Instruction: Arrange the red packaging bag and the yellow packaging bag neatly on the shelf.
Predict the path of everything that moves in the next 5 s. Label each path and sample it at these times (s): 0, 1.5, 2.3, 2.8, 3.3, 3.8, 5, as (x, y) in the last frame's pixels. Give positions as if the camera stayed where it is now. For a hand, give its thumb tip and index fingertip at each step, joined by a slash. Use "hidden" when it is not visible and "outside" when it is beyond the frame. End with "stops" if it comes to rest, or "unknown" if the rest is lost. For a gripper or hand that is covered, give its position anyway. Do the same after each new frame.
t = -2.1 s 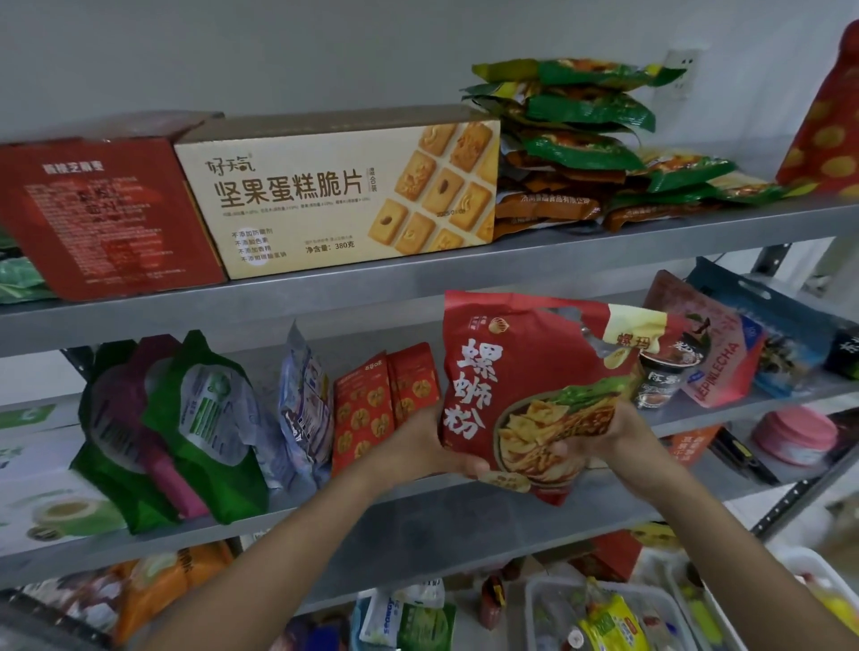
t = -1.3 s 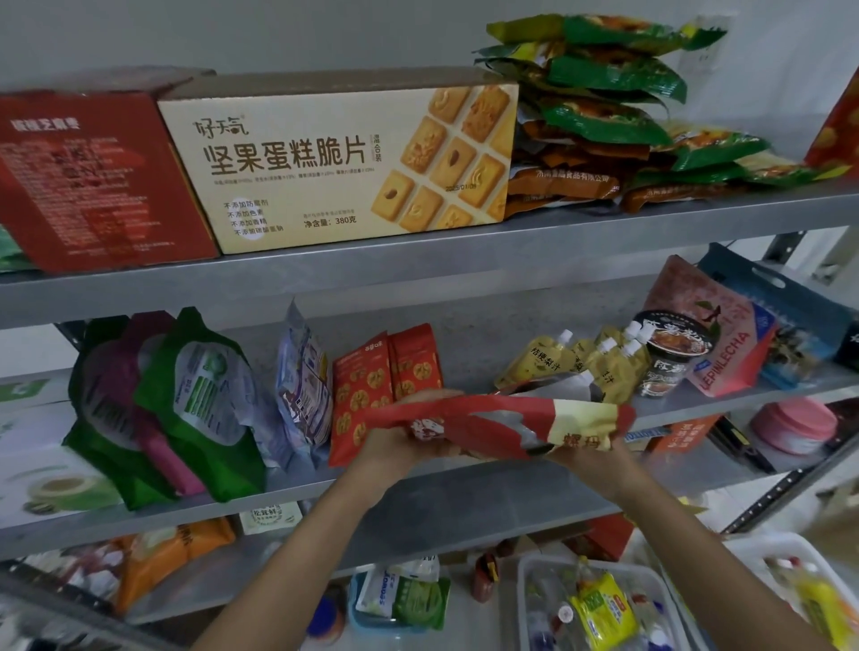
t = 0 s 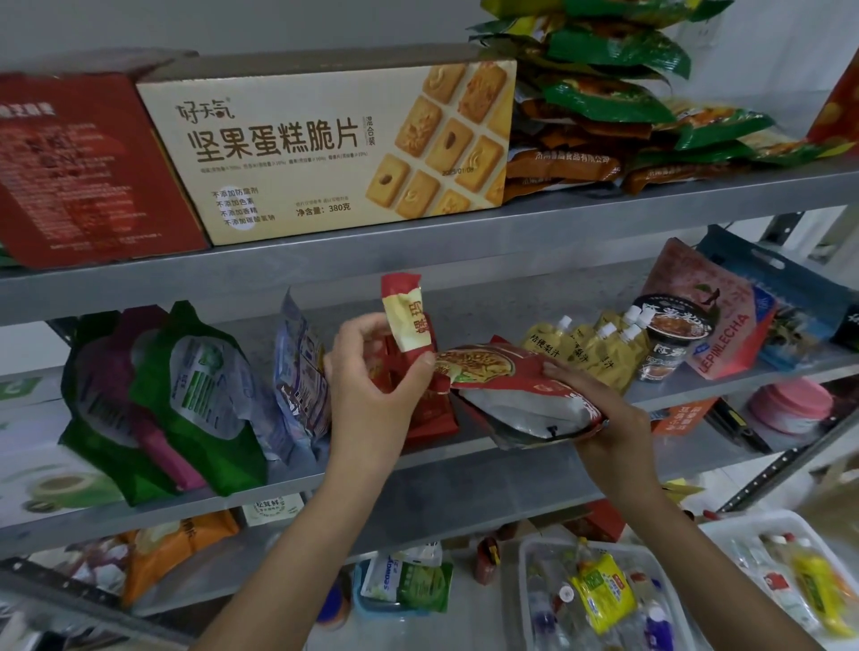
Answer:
red noodle bag: (490, 387) (601, 439) outside outside outside outside outside
left hand: (435, 350)/(408, 322) (596, 440)/(597, 427) outside outside outside outside outside
right hand: (544, 401)/(549, 367) (623, 522)/(663, 469) outside outside outside outside outside

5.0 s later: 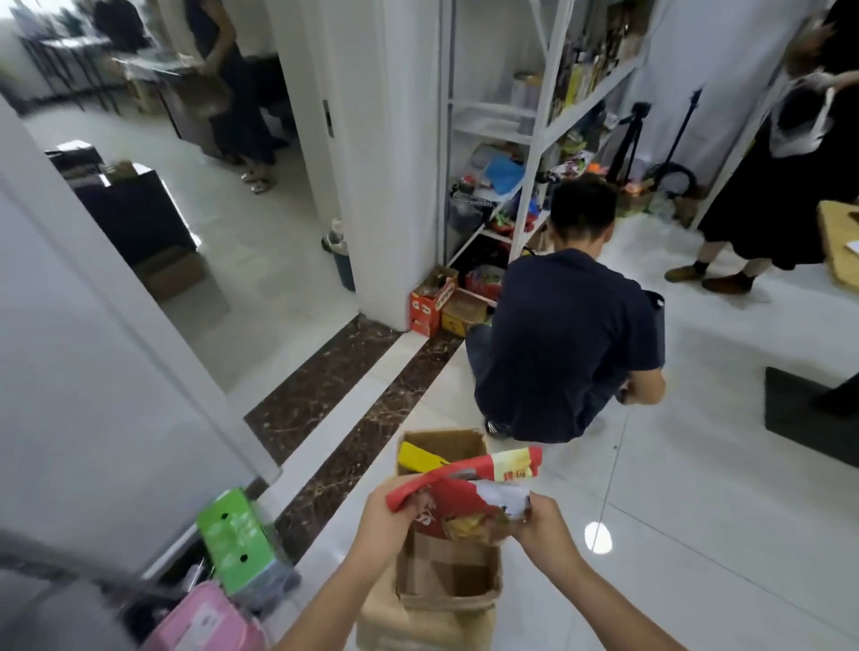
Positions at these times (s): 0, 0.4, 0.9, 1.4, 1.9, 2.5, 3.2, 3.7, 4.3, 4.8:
red noodle bag: (464, 499) (447, 505) (437, 513) (441, 512) (441, 512) hidden hidden hidden hidden hidden
left hand: (415, 502)/(432, 486) (414, 488)/(412, 494) (405, 492)/(398, 496) (385, 518)/(356, 472) outside unknown
right hand: (499, 521)/(490, 499) (463, 510)/(464, 492) (459, 512)/(461, 497) (457, 513)/(473, 468) outside unknown

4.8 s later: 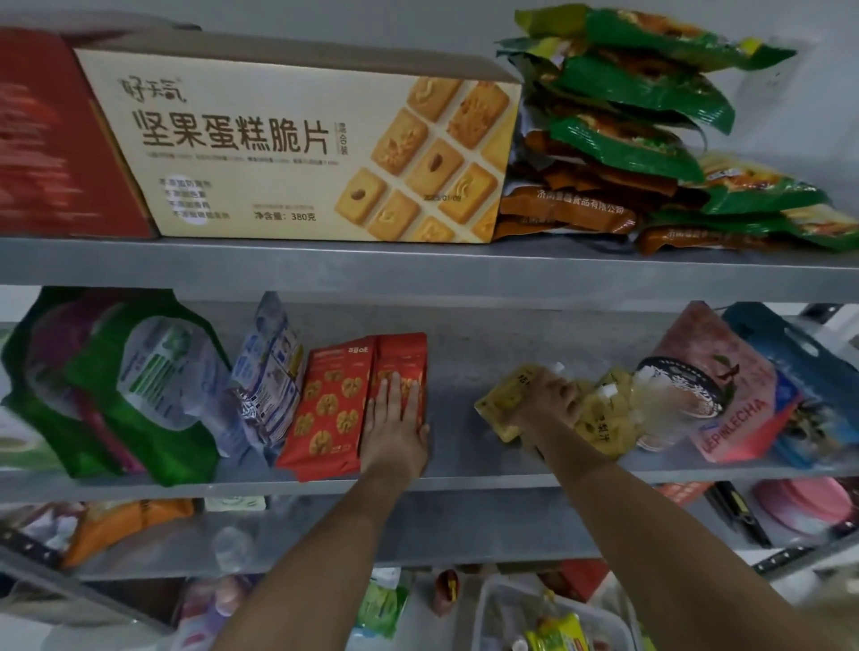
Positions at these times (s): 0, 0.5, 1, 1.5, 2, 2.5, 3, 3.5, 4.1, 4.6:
yellow spouted juice pouch: (511, 400) (500, 399) (512, 382) (538, 392) (557, 410) (567, 402) (583, 428) (582, 424) (567, 415) (562, 444)
left hand: (423, 414)/(409, 373) (425, 416)/(412, 376) (451, 404)/(415, 365) (537, 421)/(524, 400) (555, 435)/(542, 412) (532, 430)/(536, 402) (593, 467)/(581, 453) (582, 458)/(552, 425) (565, 454)/(574, 437) (561, 469)/(560, 458)
right hand: (511, 413)/(556, 369) (524, 391)/(518, 353) (532, 369)/(539, 354) (555, 363)/(549, 358) (558, 375)/(565, 371) (599, 354)/(580, 364) (589, 387)/(583, 372) (588, 378)/(589, 374) (591, 379)/(590, 344) (572, 399)/(596, 395)

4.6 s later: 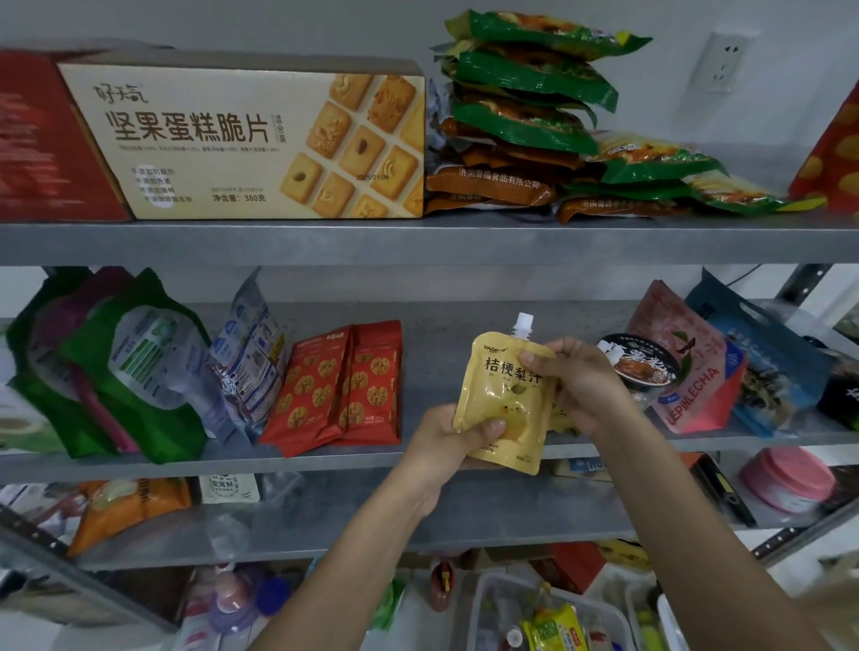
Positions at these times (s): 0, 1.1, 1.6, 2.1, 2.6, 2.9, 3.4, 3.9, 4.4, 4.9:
yellow spouted juice pouch: (506, 401) (494, 408) (480, 369) (474, 388) (450, 394) stops
yellow spouted juice pouch: (535, 414) (535, 414) (535, 414) (535, 414) (535, 414) (535, 414) (516, 419) (514, 437) (509, 424) (496, 409)
yellow spouted juice pouch: (504, 374) (504, 374) (504, 374) (504, 374) (504, 374) (504, 374) (504, 374) (504, 374) (483, 366) (469, 365)
left hand: (503, 423)/(504, 414) (503, 448)/(516, 425) (453, 407)/(456, 373) (424, 409)/(393, 370) (418, 469)/(387, 412) (418, 460)/(387, 405) (421, 436)/(392, 384) stops
right hand: (513, 360)/(534, 355) (503, 368)/(514, 367) (488, 352)/(496, 366) (471, 372)/(495, 377) (428, 388)/(449, 383) (517, 378)/(564, 379) (502, 379)/(542, 382) (509, 372)/(506, 389) (479, 394)/(495, 374) (499, 387)/(499, 383)

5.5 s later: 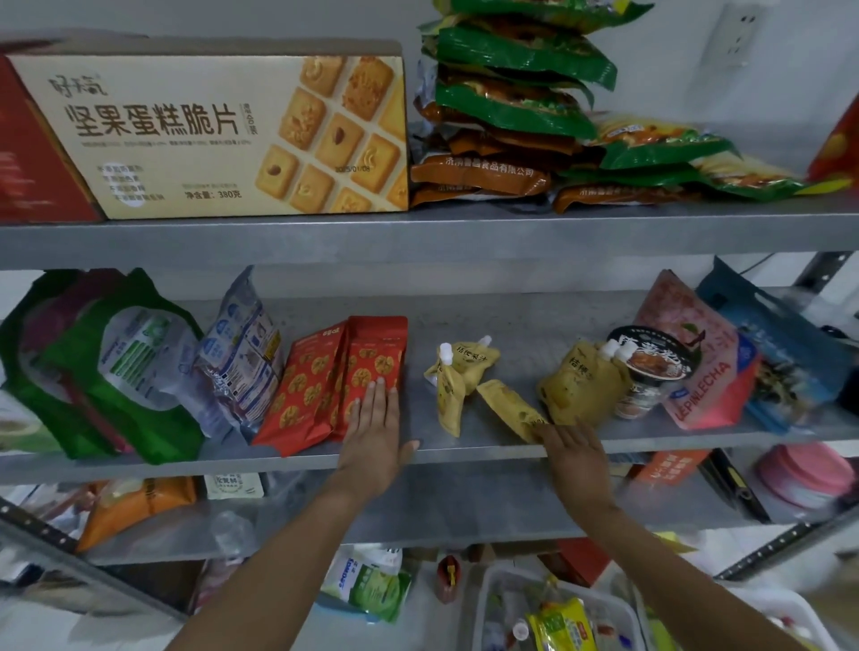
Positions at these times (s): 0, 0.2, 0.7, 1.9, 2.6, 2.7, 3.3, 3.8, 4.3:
yellow spouted juice pouch: (511, 409) (535, 408) (499, 425) (498, 410) (522, 443) (520, 443) (523, 444) (507, 416) (527, 429)
left hand: (423, 430)/(388, 380) (429, 420)/(399, 368) (504, 441)/(510, 421) (505, 445)/(516, 431) (527, 487)/(528, 468) (540, 501)/(533, 471) (528, 491)/(476, 427) (496, 451)/(509, 422) (509, 467)/(501, 441)
right hand: (564, 473)/(544, 441) (565, 392)/(561, 386) (557, 333)/(534, 355) (536, 369)/(534, 365) (520, 388)/(515, 384) (521, 388)/(515, 383) (531, 390)/(526, 387) (548, 373)/(529, 371) (538, 405)/(545, 386)

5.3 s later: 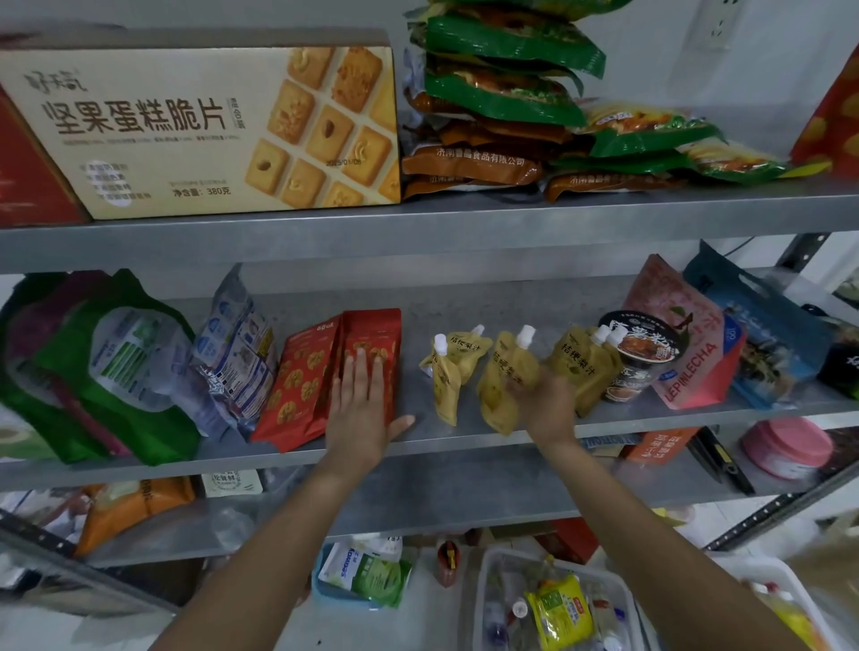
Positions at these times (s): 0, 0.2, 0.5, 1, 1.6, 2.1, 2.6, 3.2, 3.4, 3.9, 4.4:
yellow spouted juice pouch: (507, 383) (480, 374) (488, 376) (474, 372) (481, 368) stops
yellow spouted juice pouch: (464, 352) (464, 352) (464, 352) (464, 352) (464, 352) (464, 346) (496, 311) (578, 325) (565, 369) (507, 428) (526, 435)
left hand: (415, 410)/(371, 351) (413, 429)/(370, 366) (405, 426)/(368, 366) (405, 425)/(369, 365) (406, 437)/(370, 364) (405, 475)/(374, 391) (406, 461)/(374, 379) (411, 405)/(371, 363) (442, 404)/(426, 371) (513, 455)/(504, 436) (536, 467)/(521, 445)
right hand: (505, 378)/(511, 388) (485, 371)/(489, 388) (498, 378)/(503, 399) (478, 384)/(483, 388) (496, 349)/(480, 356) (491, 344)/(472, 351) (521, 320)/(504, 314) (626, 345)/(599, 328) (633, 384)/(594, 373) (555, 408)/(549, 411) (538, 410)/(526, 407)

